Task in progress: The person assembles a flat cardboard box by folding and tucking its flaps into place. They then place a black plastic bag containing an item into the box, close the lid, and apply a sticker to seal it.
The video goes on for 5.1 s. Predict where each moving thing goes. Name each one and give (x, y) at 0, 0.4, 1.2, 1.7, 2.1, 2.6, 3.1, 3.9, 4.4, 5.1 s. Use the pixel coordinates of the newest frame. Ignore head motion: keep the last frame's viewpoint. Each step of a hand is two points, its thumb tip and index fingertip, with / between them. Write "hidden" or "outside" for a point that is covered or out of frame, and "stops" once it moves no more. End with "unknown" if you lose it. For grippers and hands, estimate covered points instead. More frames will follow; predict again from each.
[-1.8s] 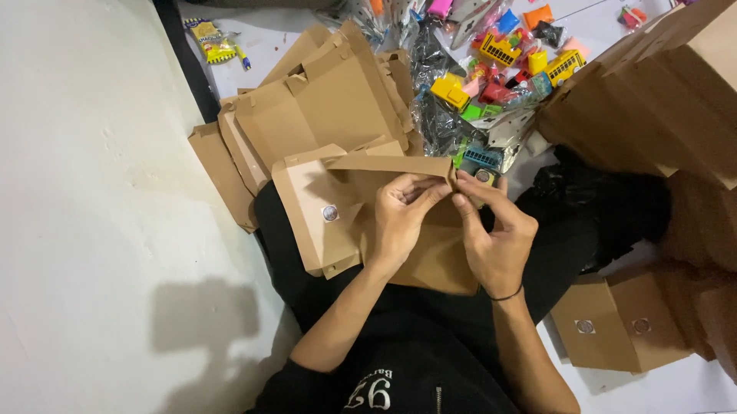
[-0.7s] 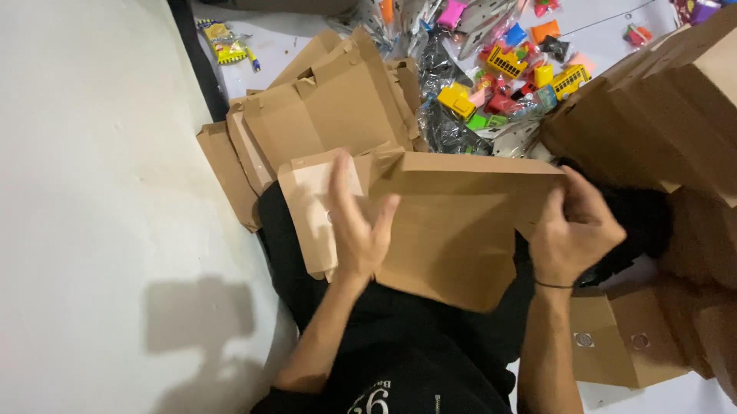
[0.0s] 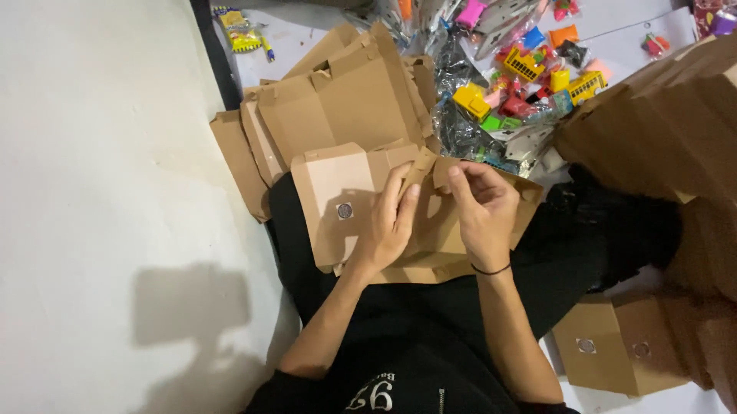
brown cardboard folding box: (443, 219) (435, 211) (440, 212) (439, 214) (439, 216) (444, 209) (453, 211) (469, 189) (483, 181) (445, 165)
left hand: (417, 185)/(420, 166) (431, 178)/(424, 177) (430, 179)/(425, 179) (438, 186)/(434, 185) (444, 189)/(434, 150) (392, 160)/(397, 135) (404, 149)/(414, 128) (355, 151)/(387, 110) (414, 184)/(418, 171) (398, 185)/(383, 165)
right hand: (455, 171)/(452, 169) (442, 177)/(442, 179) (441, 185)/(440, 183) (436, 191)/(443, 187) (435, 188)/(437, 193) (527, 216)/(535, 215) (533, 169)/(527, 150) (525, 207)/(522, 195) (527, 186)/(530, 197) (533, 198)/(532, 197)

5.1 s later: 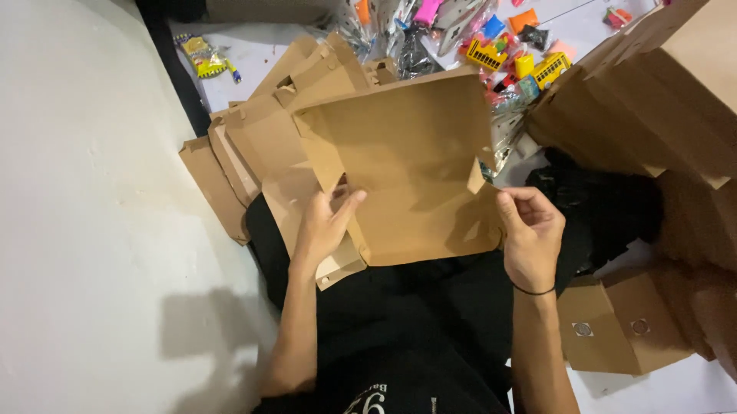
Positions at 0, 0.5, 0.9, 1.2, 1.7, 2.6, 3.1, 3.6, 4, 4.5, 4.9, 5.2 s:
brown cardboard folding box: (409, 170) (400, 166) (403, 175) (431, 165) (421, 161) (415, 184) (416, 187) (423, 187) (420, 189) (423, 188) (424, 191) (423, 183)
left hand: (364, 195)/(350, 177) (460, 236)/(439, 202) (455, 197)/(456, 196) (448, 201)/(439, 227) (442, 193)/(443, 187) (441, 188)/(440, 179) (444, 192)/(443, 184) (448, 191)/(448, 184) (444, 191)/(445, 183) (447, 191)/(447, 184) (447, 194)/(447, 186) (454, 202)/(450, 186)
right hand: (498, 194)/(497, 193) (496, 203)/(496, 199) (472, 223)/(510, 199) (452, 188)/(455, 180) (465, 178)/(457, 176) (465, 184)/(457, 184) (462, 184)/(457, 182) (471, 179)/(469, 179) (466, 186)/(463, 184) stops

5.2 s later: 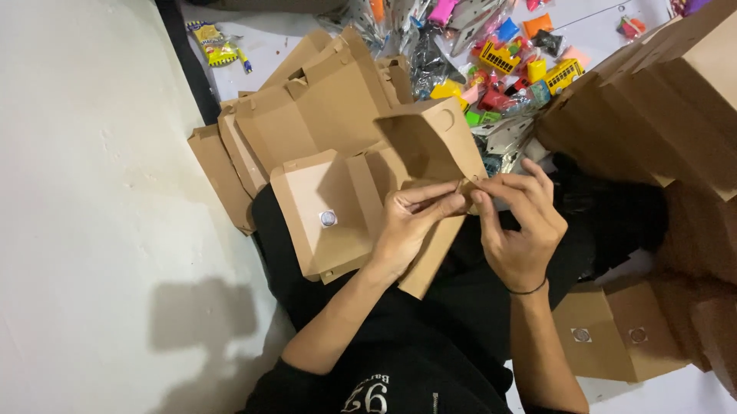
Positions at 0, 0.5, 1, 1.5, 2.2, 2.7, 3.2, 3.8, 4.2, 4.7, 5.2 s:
brown cardboard folding box: (435, 178) (433, 184) (435, 184) (432, 190) (424, 189) (432, 181) (443, 182) (413, 190) (397, 220) (437, 215) (462, 225)
left hand: (465, 199)/(461, 183) (459, 199)/(456, 184) (461, 201)/(459, 185) (463, 199)/(463, 184) (460, 202)/(458, 185) (463, 204)/(460, 188) (466, 205)/(467, 185) (453, 214)/(452, 204) (460, 223)/(469, 214) (434, 237)/(434, 224) (403, 197)/(405, 171)
right hand: (481, 182)/(480, 180) (471, 187)/(474, 184) (472, 190)/(473, 192) (479, 185)/(480, 188) (477, 195)/(474, 198) (479, 193)/(476, 197) (477, 193)/(474, 194) (463, 218)/(466, 212) (466, 209)/(479, 208) (519, 206)/(514, 181) (533, 209)/(531, 203)

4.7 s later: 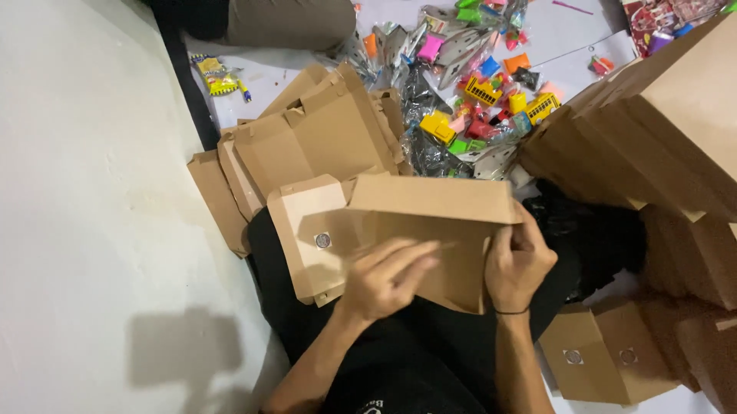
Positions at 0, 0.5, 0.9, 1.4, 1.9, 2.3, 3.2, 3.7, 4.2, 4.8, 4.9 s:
brown cardboard folding box: (432, 236) (455, 245) (465, 243) (445, 226) (428, 187) (432, 182) (459, 220) (427, 210) (440, 229) (435, 208) (414, 221)
left hand: (429, 256)/(429, 244) (400, 218)/(401, 194) (400, 213)/(403, 185) (383, 208)/(386, 175) (404, 222)/(394, 164) (411, 209)/(406, 195) (400, 212)/(408, 215) (415, 209)/(420, 205) (480, 290)/(481, 271) (472, 216)/(463, 196) (473, 216)/(462, 198)
right hand: (509, 227)/(503, 203) (523, 230)/(520, 224) (525, 231)/(522, 263) (498, 252)/(499, 245) (435, 199)/(433, 203) (457, 200)/(453, 195) (436, 202)/(455, 200) (451, 224)/(460, 206) (487, 197)/(485, 192) (495, 210)/(494, 208) (487, 213)/(487, 209)

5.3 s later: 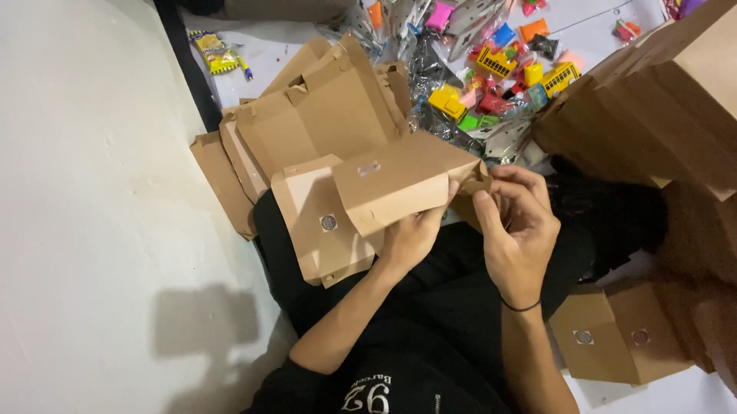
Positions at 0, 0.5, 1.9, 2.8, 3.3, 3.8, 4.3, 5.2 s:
brown cardboard folding box: (415, 186) (406, 197) (392, 206) (393, 208) (389, 213) (395, 189) (425, 243) (559, 263)
flat cardboard box blanks with sticker: (328, 219) (328, 219) (328, 219) (328, 219) (328, 219) (328, 219) (328, 219) (349, 222)
left hand: (461, 194)/(441, 169) (449, 191)/(450, 185) (395, 228)/(396, 217) (401, 239)/(403, 226) (402, 246)/(405, 232) (461, 254)/(467, 235) (461, 265)/(470, 245) (336, 192)/(313, 180)
right hand: (479, 191)/(481, 189) (472, 184)/(472, 181) (475, 187)/(473, 188) (470, 195)/(471, 194) (469, 199)/(471, 201) (461, 205)/(460, 201) (486, 213)/(494, 206) (600, 267)/(611, 259)

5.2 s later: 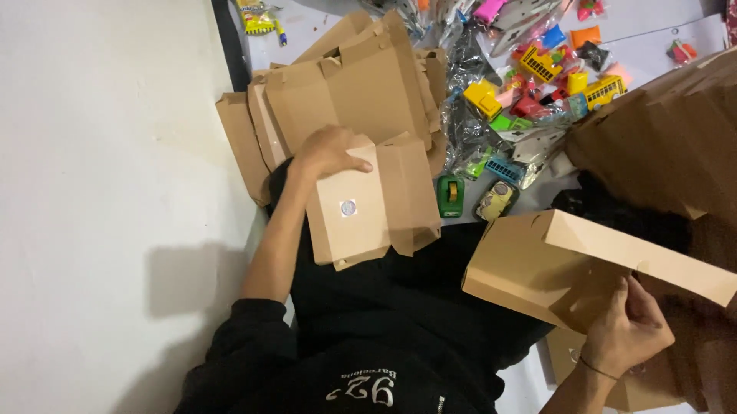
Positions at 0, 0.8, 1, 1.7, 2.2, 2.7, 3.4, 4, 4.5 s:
brown cardboard folding box: (582, 274) (521, 208) (470, 182) (436, 166) (435, 161) (431, 157) (436, 150) stops
flat cardboard box blanks with sticker: (371, 201) (295, 71) (308, 76) stops
black plastic bag: hidden hidden hidden hidden hidden hidden (685, 266) (642, 272) (456, 245)
left hand: (363, 169)/(341, 153) (300, 101)/(306, 102) (314, 135)/(321, 128) (403, 172)/(387, 152) (413, 167)/(398, 153) (409, 163)/(394, 148) (559, 263)/(554, 203) (600, 228)/(626, 223) (433, 206)/(454, 171)
right hand: (619, 285)/(632, 278) (579, 221)/(585, 216) (533, 195)/(534, 188) (486, 185)/(494, 174) (643, 250)/(684, 234) (635, 247)/(691, 231) outside (726, 271)/outside (472, 300)/(469, 290)

